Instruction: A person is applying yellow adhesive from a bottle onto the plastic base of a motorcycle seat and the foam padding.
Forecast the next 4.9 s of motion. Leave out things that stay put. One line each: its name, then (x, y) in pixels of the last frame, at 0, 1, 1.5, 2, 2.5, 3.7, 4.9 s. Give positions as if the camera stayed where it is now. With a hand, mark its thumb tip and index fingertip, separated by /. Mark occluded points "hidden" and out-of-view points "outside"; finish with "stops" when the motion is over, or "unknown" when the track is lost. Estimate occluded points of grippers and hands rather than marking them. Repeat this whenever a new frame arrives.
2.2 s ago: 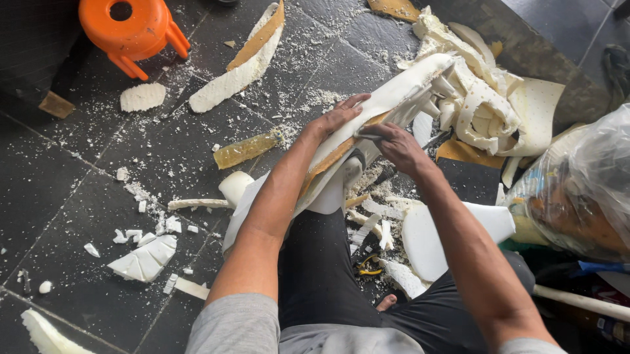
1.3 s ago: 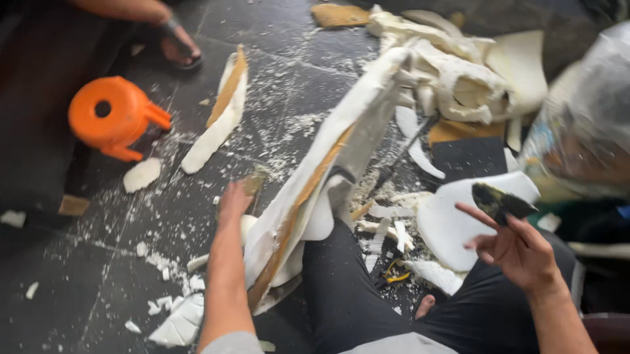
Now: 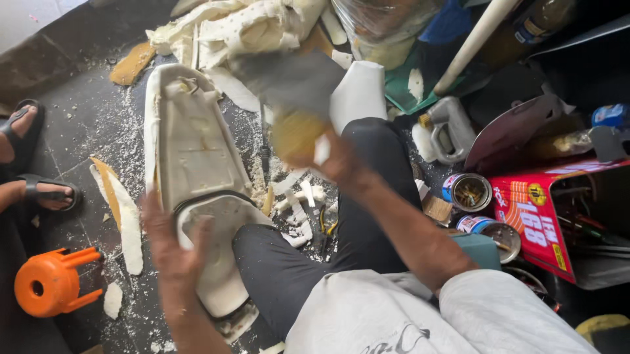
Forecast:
white foam motorcycle seat: (197, 187) (195, 208) (198, 202) (192, 194) (226, 201) (182, 200) (180, 192)
dark sandpaper piece: (287, 84) (418, 148) (430, 135) (419, 148) hidden hidden hidden
left hand: (206, 227)/(158, 197) (200, 297)/(167, 286) (202, 293)/(165, 273) (163, 279)/(135, 250) (217, 291)/(186, 275) (190, 275)/(174, 256) (194, 210)/(174, 210)
right hand: (294, 166)/(298, 121) (423, 175)/(412, 190) (401, 166)/(393, 147) (429, 180)/(430, 187) (258, 57)/(279, 49) (252, 114)/(249, 103) (335, 125)/(326, 120)

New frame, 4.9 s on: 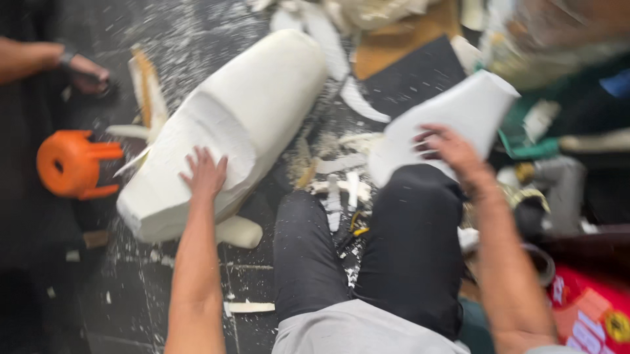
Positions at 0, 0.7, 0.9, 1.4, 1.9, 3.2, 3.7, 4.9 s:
white foam motorcycle seat: (224, 136) (183, 158) (183, 158) (183, 158) (196, 153) (204, 150) stops
long black-handled knife: hidden (332, 99) (329, 100) (338, 128) (299, 78) (282, 71) (289, 70) (292, 79)
left hand: (230, 158)/(211, 147) (210, 152)/(193, 139) (202, 146)/(184, 136) (203, 132)/(180, 122) (238, 99)/(216, 85) (235, 103)/(215, 87) (232, 103)/(214, 87) (228, 93)/(208, 81)
right hand: (428, 149)/(419, 135) (314, 143)/(327, 137) (337, 147)/(340, 138) (358, 139)/(356, 133) (322, 109)/(320, 99) (306, 104)/(306, 85) (310, 103)/(309, 86) (314, 106)/(310, 90)

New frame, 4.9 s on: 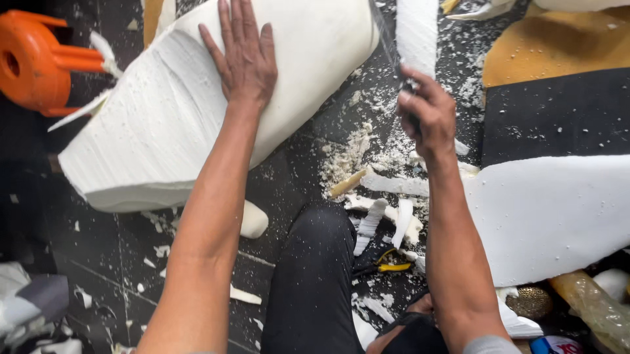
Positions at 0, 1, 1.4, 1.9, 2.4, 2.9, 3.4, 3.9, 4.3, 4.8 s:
long black-handled knife: (389, 47) (377, 71) (370, 66) (356, 61) (354, 72) (345, 66) (336, 76) (327, 78) (330, 77) (331, 88)
left hand: (268, 31)/(241, 0) (269, 32)/outside (271, 32)/outside (270, 31)/outside (240, 37)/(218, 8) (238, 40)/(217, 10) (236, 36)/(215, 7) (239, 36)/(217, 6) (223, 32)/(200, 3) (210, 48)/(185, 22)
right hand: (400, 96)/(399, 65) (389, 104)/(389, 79) (378, 105)/(376, 80) (361, 98)/(360, 73) (372, 115)/(374, 95) (360, 102)/(361, 97) (347, 102)/(346, 95) (341, 105)/(341, 101) (344, 110)/(347, 99) (347, 117)/(349, 114)

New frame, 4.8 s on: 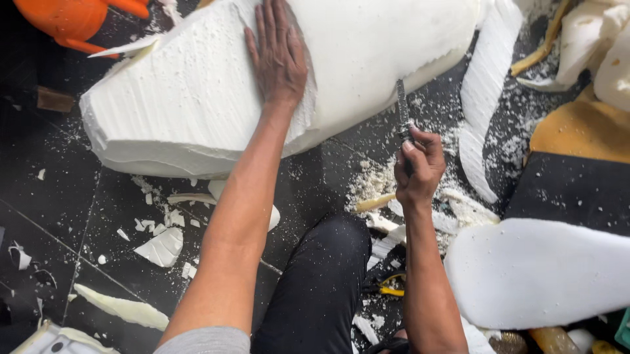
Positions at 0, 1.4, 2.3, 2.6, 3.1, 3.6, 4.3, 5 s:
long black-handled knife: (403, 106) (378, 94) (364, 116) (357, 109) (345, 99) (338, 113) (330, 123) outside
ridged white foam slab: hidden hidden hidden hidden hidden hidden (383, 23) outside
left hand: (293, 29)/outside (297, 22)/outside (293, 19)/outside (294, 15)/outside (295, 16)/outside (293, 12)/outside outside (408, 78)/(418, 11)
right hand: (409, 138)/(412, 135) (387, 123)/(392, 117) (372, 148)/(375, 143) (365, 138)/(368, 133) (353, 120)/(356, 112) (345, 145)/(349, 142) (342, 170)/(346, 164) outside

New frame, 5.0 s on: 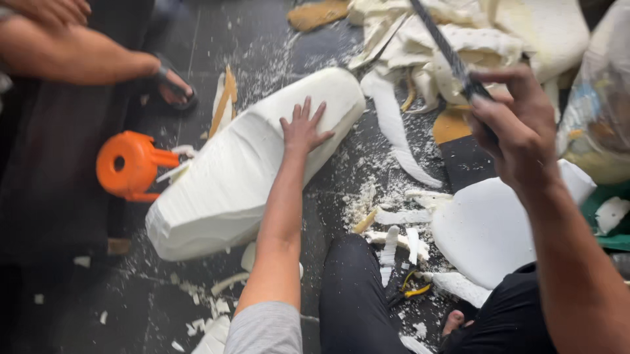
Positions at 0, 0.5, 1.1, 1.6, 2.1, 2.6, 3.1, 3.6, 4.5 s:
long black-handled knife: (445, 49) (580, 66) (529, 77) (401, 96) (377, 84) (378, 97) (379, 107) (374, 109) (360, 124)
ridged white foam slab: (313, 103) (466, 71) (485, 100) stops
left hand: (338, 135)/(327, 105) (419, 95)/(419, 83) (328, 128)/(315, 115) (287, 128)/(269, 117) (282, 128)/(269, 115) (281, 126)/(268, 113) (283, 121)/(270, 107) (282, 123)/(269, 110) (283, 117)/(268, 104)
right hand: (476, 108)/(478, 95) (605, 147)/(610, 123) (568, 154)/(559, 146) (413, 129)/(414, 114) (387, 114)/(386, 102) (385, 116)/(383, 106) (384, 128)/(384, 116) (379, 131)/(378, 120) (364, 146)/(365, 132)

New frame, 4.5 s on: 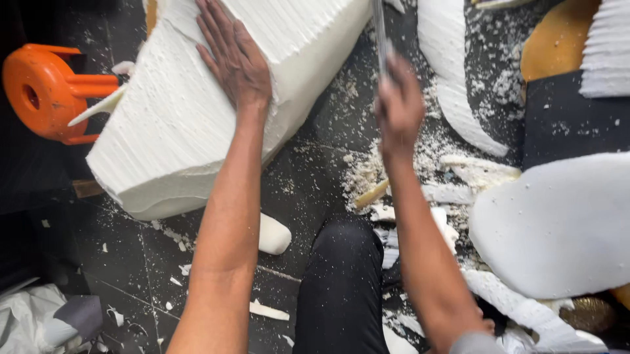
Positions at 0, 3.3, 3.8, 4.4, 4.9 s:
white foam motorcycle seat: (228, 84) (228, 84) (228, 84) (228, 84) (240, 62)
long black-handled knife: (381, 39) (309, 111) (296, 142) hidden outside
narrow ridged white foam strip: hidden (283, 66) (283, 66) (525, 152) (509, 279)
right hand: (384, 84)/(388, 56) (329, 163)/(328, 141) (326, 201)/(324, 180) outside outside

